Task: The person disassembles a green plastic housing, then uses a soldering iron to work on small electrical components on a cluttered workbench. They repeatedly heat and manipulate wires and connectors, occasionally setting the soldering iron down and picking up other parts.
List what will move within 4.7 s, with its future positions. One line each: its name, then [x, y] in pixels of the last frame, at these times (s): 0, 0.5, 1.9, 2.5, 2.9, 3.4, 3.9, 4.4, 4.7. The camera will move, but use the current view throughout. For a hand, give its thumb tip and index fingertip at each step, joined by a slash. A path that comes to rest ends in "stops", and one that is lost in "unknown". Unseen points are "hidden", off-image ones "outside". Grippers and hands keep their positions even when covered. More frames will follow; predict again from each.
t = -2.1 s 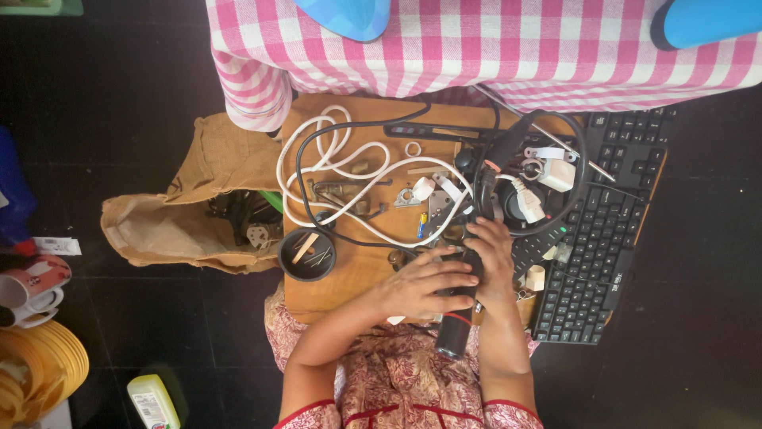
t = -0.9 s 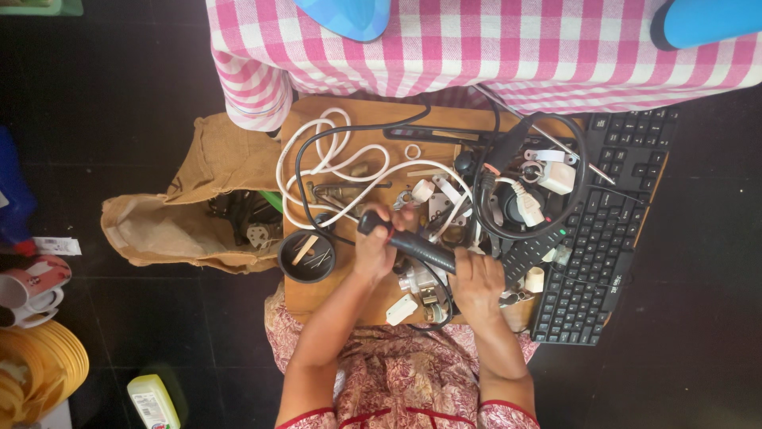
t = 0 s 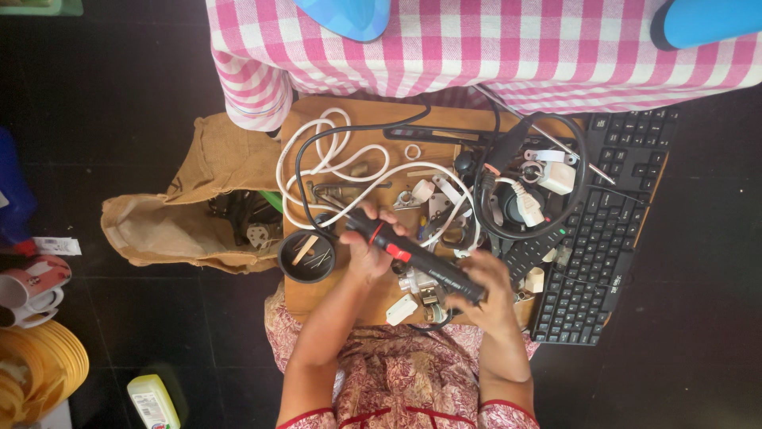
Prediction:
black flashlight body with red switch: [431, 265] [426, 257] [419, 254] [474, 253] [475, 284] [454, 272] [485, 309] [450, 263] [429, 255]
black flashlight head cap: [362, 223] [355, 222] [345, 222] [431, 268] [440, 293] [421, 286] [415, 276] [410, 268] [407, 264]
gold battery: hidden hidden hidden hidden hidden hidden [483, 252] [499, 255] [490, 263]
gold battery: hidden hidden hidden hidden hidden hidden hidden [513, 242] [508, 261]
left hand: [341, 240]/[372, 216] [335, 239]/[363, 213] [318, 233]/[354, 214] [445, 293]/[445, 245] [458, 291]/[457, 265] [444, 270]/[462, 263] [471, 286]/[498, 288] [437, 272]/[447, 256] [426, 258]/[425, 246]
right hand: [447, 303]/[474, 270] [458, 286]/[455, 280] [438, 278]/[444, 252] [438, 280]/[452, 258] [442, 282]/[449, 260] [519, 245]/[480, 238] [517, 295]/[511, 244] [517, 257]/[501, 238] [507, 269]/[495, 253]

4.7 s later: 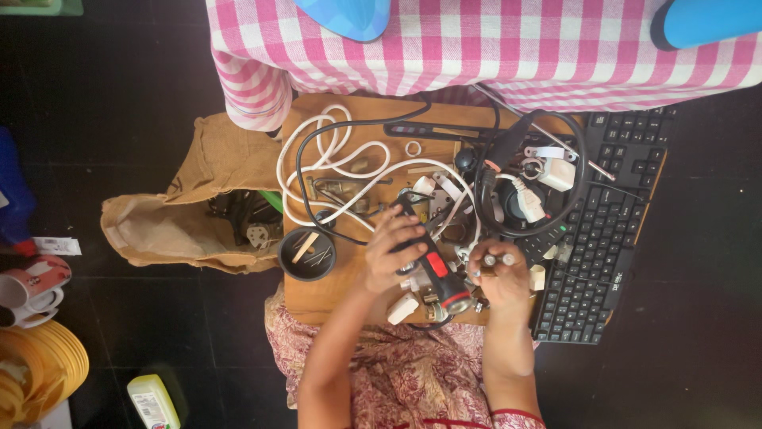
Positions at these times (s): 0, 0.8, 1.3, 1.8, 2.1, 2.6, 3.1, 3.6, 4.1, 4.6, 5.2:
black flashlight body with red switch: [429, 254] [385, 238] [380, 234] [389, 238] [399, 244] [415, 240] stops
black flashlight head cap: [406, 263] [366, 247] [359, 244] [369, 246] [378, 252] [393, 251] stops
gold battery: [489, 262] [486, 240] [513, 258] [501, 247] [502, 248] [511, 267] [470, 290] [471, 283] [470, 280] [458, 279] hidden
gold battery: [507, 260] [478, 252] [509, 270] [488, 272] [482, 274] hidden hidden hidden hidden hidden [517, 265]
gold battery: [486, 273] [479, 261] [499, 268] [506, 281] [501, 286] hidden hidden hidden hidden hidden [499, 259]
left hand: [425, 258]/[424, 245] [389, 244]/[379, 225] [390, 238]/[374, 221] [388, 251]/[382, 224] [397, 248]/[391, 230] [409, 239]/[409, 229] [409, 240]/[410, 228] [408, 240]/[411, 229] [408, 240]/[411, 229] [410, 243]/[415, 231] [409, 244]/[409, 229]
right hand: [507, 268]/[494, 252] [494, 254]/[493, 235] [533, 261]/[523, 245] [508, 249]/[502, 224] [500, 258]/[504, 238] [517, 269]/[527, 260] [481, 299]/[490, 292] [476, 289]/[489, 282] [475, 288]/[486, 281] [455, 281]/[465, 275] [541, 260]/[527, 235]

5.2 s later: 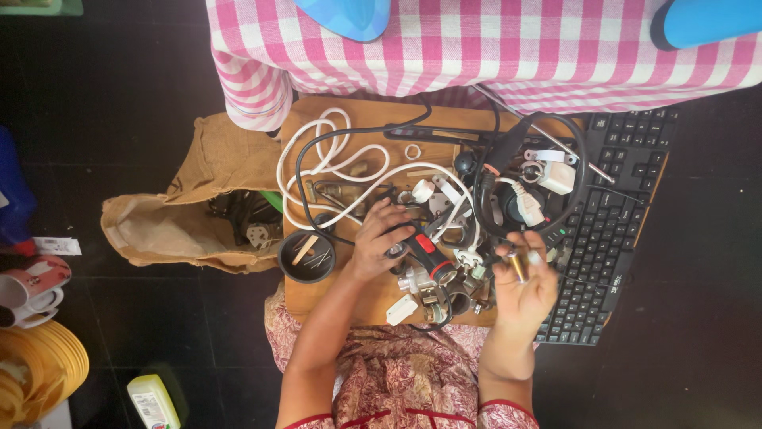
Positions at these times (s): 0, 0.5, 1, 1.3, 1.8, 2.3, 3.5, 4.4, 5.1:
gold battery: [518, 266] [500, 273] [494, 268] [490, 265] [493, 275] [475, 293] hidden hidden hidden
gold battery: [500, 260] [491, 261] [460, 259] [447, 253] [447, 253] [447, 253] [447, 253] [503, 301] [466, 286]
right hand: [542, 262]/[529, 236] [520, 279]/[508, 257] [479, 261]/[480, 247] [493, 282]/[498, 233] [488, 288]/[503, 261] [483, 305]/[494, 297] [456, 268]/[455, 250] [490, 303]/[504, 291] [456, 287]/[476, 277]

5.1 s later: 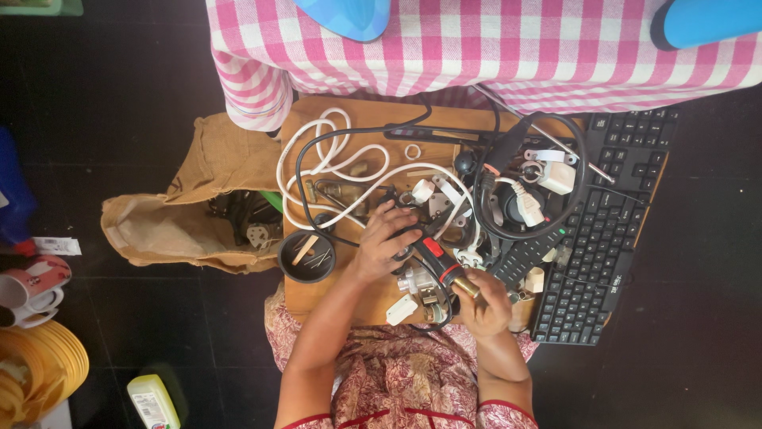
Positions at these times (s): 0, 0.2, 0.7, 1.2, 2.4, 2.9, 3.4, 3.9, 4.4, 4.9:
black flashlight head cap: [401, 253] [401, 253] [397, 248] hidden [489, 276] [491, 268] [487, 266] stops
gold battery: [467, 286] [461, 284] [453, 278] hidden hidden hidden hidden hidden hidden hidden
left hand: [415, 245]/[417, 232] [414, 246]/[417, 232] [411, 242]/[410, 229] [414, 245]/[419, 236] [413, 239]/[420, 232] [409, 242]/[423, 230] [411, 249]/[428, 233] [409, 251]/[429, 236] [412, 251]/[434, 236] [413, 250]/[437, 238]
right hand: [456, 287]/[476, 277] [453, 288]/[468, 281] [458, 283]/[455, 280] [413, 287]/[424, 273] [492, 290]/[504, 275] [493, 284]/[502, 268] [490, 282]/[496, 264] [493, 280]/[503, 262] [486, 272]/[499, 254] [482, 275]/[498, 253]

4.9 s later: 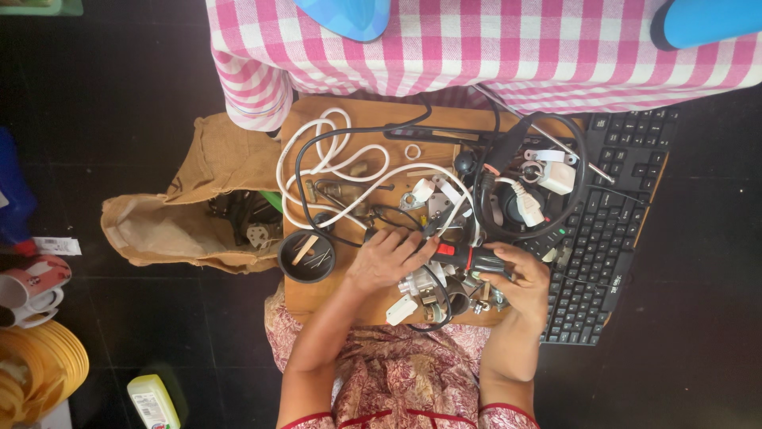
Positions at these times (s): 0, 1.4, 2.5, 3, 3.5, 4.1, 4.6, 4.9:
right hand: [483, 275]/[498, 254] [478, 271]/[487, 247] [476, 278]/[486, 254] [476, 278]/[487, 249] [484, 269]/[483, 254] [481, 288]/[487, 258] [482, 285]/[482, 254] [467, 289]/[496, 247]

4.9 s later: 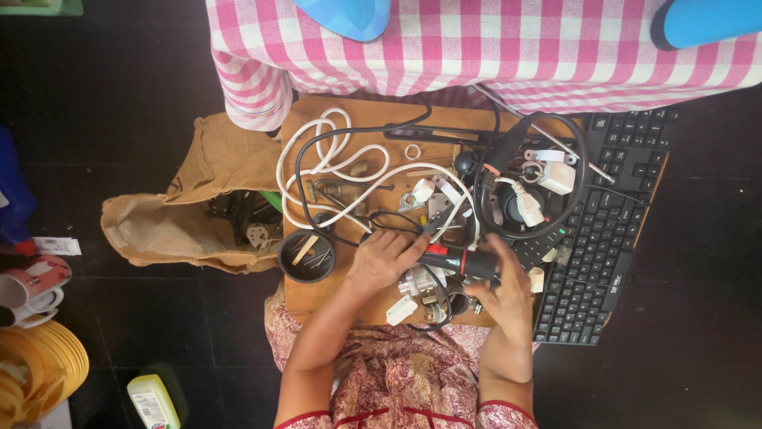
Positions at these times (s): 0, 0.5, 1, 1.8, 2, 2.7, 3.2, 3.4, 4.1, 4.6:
black flashlight body with red switch: [414, 250] [417, 268] [419, 298] [438, 263] [433, 246] [447, 238] [428, 232] [439, 237] [444, 287] [446, 319]
black flashlight head cap: [481, 265] [471, 307] [466, 350] [510, 296] [499, 286] [471, 307] [473, 290] [491, 287] [521, 284] [516, 295]
left hand: [418, 260]/[427, 234] [426, 277]/[425, 259] [440, 305]/[424, 291] [441, 253]/[442, 250] [443, 235]/[441, 235] [461, 244]/[462, 233] [440, 229]/[444, 224] [449, 234]/[454, 228] [446, 256]/[447, 266] [438, 290]/[439, 288]
right hand: [467, 289]/[495, 247] [462, 330]/[478, 289] [446, 371]/[452, 358] [491, 302]/[517, 280] [480, 295]/[503, 277] [468, 315]/[490, 302] [543, 345]/[520, 325] [562, 317]/[526, 314] [593, 305]/[557, 296] [562, 279]/[518, 274]

